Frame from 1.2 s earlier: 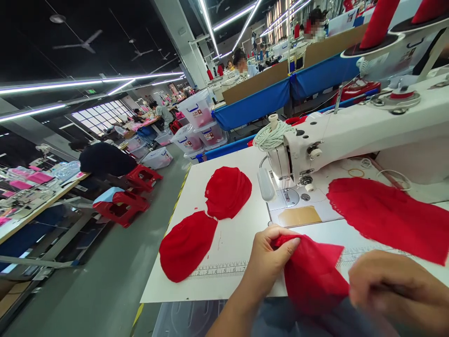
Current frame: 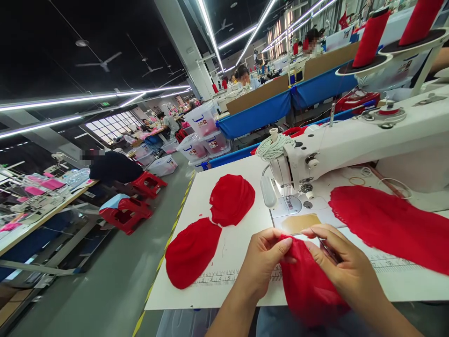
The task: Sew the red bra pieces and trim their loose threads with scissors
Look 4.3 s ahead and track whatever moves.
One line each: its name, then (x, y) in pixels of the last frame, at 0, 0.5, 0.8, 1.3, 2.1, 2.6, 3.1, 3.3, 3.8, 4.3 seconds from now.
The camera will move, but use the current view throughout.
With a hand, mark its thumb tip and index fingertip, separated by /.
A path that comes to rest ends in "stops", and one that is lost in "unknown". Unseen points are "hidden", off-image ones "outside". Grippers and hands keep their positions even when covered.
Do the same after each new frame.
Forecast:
red fabric bra piece: (309, 283) (318, 286) (319, 289) (317, 285) (288, 296) (295, 282) (301, 272) (300, 271) (294, 278) (294, 277)
small metal thread scissors: (330, 251) (326, 242) (321, 251) (314, 247) (389, 242) (349, 222) (360, 229) stops
left hand: (299, 239)/(295, 246) (298, 238)/(296, 248) (303, 241)/(299, 251) (304, 240)/(300, 252) (276, 265)/(297, 274) (281, 234)/(289, 244) (284, 239)/(278, 235) (277, 244)/(278, 250) (299, 238)/(298, 255) (297, 251)/(306, 247)
right hand: (306, 242)/(303, 238) (319, 247)/(306, 231) (322, 257)/(304, 237) (323, 252)/(305, 239) (353, 232)/(351, 242) (344, 238)/(334, 226) (301, 240)/(300, 255) (303, 240)/(297, 245) (301, 259)/(288, 253) (293, 245)/(292, 239)

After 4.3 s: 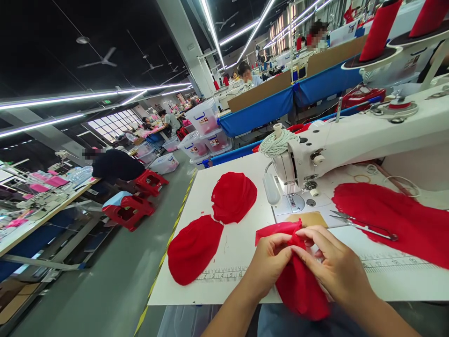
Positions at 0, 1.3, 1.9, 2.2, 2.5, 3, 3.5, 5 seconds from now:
red fabric bra piece: (297, 275) (290, 271) (285, 270) (283, 270) (283, 268) (281, 268) stops
small metal thread scissors: (365, 227) (365, 227) (365, 227) (365, 227) (365, 227) (353, 221) (358, 221) (341, 214)
left hand: (301, 248)/(309, 245) (284, 241)/(299, 241) (281, 240)/(298, 240) (275, 241)/(290, 243) (271, 240)/(283, 230) (282, 218)/(285, 225) (280, 209)/(277, 218) unknown
right hand: (296, 243)/(295, 237) (298, 233)/(291, 234) (291, 233)/(288, 234) unknown

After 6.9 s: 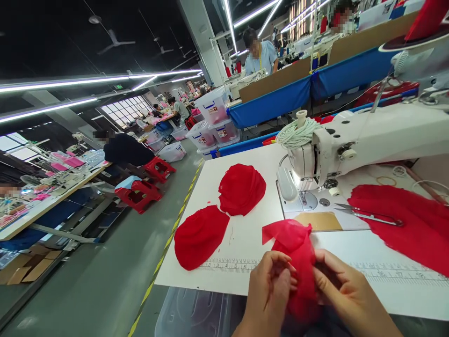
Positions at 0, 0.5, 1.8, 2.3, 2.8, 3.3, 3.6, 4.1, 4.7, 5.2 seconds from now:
red fabric bra piece: (299, 266) (300, 266) (293, 270) (296, 273) (294, 271) (316, 286) (313, 270) (302, 265) (307, 267) (321, 282)
left hand: (290, 270)/(292, 269) (275, 252)/(277, 259) (291, 249)/(290, 241) (304, 251)/(300, 250) (294, 249)/(297, 246) (294, 245)/(294, 245) (296, 243)/(298, 240) (303, 246)/(288, 249) (293, 249)/(294, 265) (303, 270)/(312, 283)

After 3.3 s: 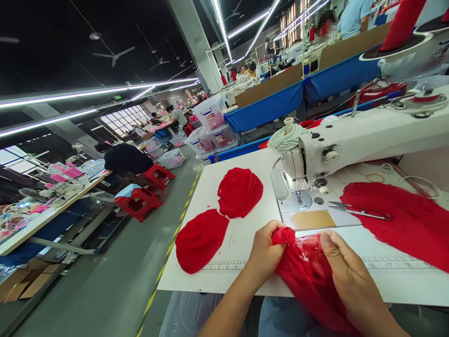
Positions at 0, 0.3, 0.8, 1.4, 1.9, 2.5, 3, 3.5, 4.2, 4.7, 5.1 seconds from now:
red fabric bra piece: (310, 278) (307, 263) (296, 259) (301, 260) (314, 273) (325, 277) (334, 284) (336, 291) (321, 274) (321, 274) (320, 265)
left hand: (290, 241)/(289, 241) (291, 238)/(292, 235) (296, 240)/(283, 244) (287, 244)/(288, 258) (298, 263)/(307, 275) (294, 246)/(289, 224) (302, 231)/(305, 233) (336, 302)/(316, 264) (301, 232)/(300, 237) (306, 225)/(299, 232) (308, 225)/(298, 226)
right hand: (318, 237)/(318, 256) (314, 250)/(305, 240) (315, 260)/(297, 252) (319, 267)/(305, 259) (312, 243)/(306, 254) (320, 241)/(306, 228) (325, 238)/(309, 226) (328, 252)/(313, 245) (318, 233)/(312, 232) (317, 229)/(317, 238) (354, 210)/(351, 206)

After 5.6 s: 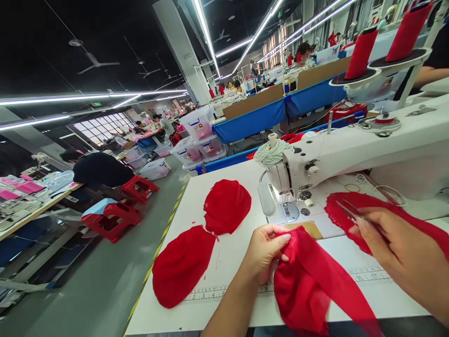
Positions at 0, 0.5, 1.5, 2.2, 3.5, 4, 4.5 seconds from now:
red fabric bra piece: (312, 281) (301, 280) (300, 280) (299, 280) (308, 274) (305, 275) (299, 274)
small metal thread scissors: (362, 219) (318, 256) (312, 254) (311, 254) (332, 233) (327, 234) (322, 247)
left hand: (298, 235)/(289, 238) (298, 237)/(295, 240) (294, 233)/(298, 241) (293, 233)/(297, 241) (303, 244)/(291, 245) (300, 243)/(287, 242) (296, 239)/(293, 241)
right hand: (354, 225)/(352, 233) (313, 257)/(300, 239) (309, 261)/(296, 237) (309, 259)/(297, 237) (314, 231)/(311, 233) (311, 229)/(310, 239) (313, 244)/(305, 231)

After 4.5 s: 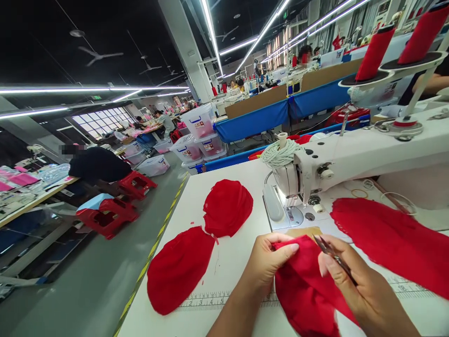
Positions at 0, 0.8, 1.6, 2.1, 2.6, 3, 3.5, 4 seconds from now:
red fabric bra piece: (307, 286) (303, 290) (304, 291) (304, 292) (306, 292) (303, 296) (306, 293) (311, 290)
small metal thread scissors: (335, 258) (320, 261) (325, 249) (319, 249) (325, 248) (315, 258) (322, 257) (339, 250)
left hand: (304, 247)/(299, 248) (308, 250)/(302, 252) (304, 253)/(304, 260) (304, 254)/(302, 260) (304, 254)/(302, 260) (305, 259)/(304, 264) (304, 259)/(297, 246) (313, 264)/(300, 251)
right hand: (323, 253)/(313, 238) (314, 260)/(298, 247) (312, 241)/(314, 248) (306, 244)/(307, 254) (307, 244)/(306, 249) (313, 246)/(312, 253) (303, 251)/(306, 262) (316, 241)/(313, 246)

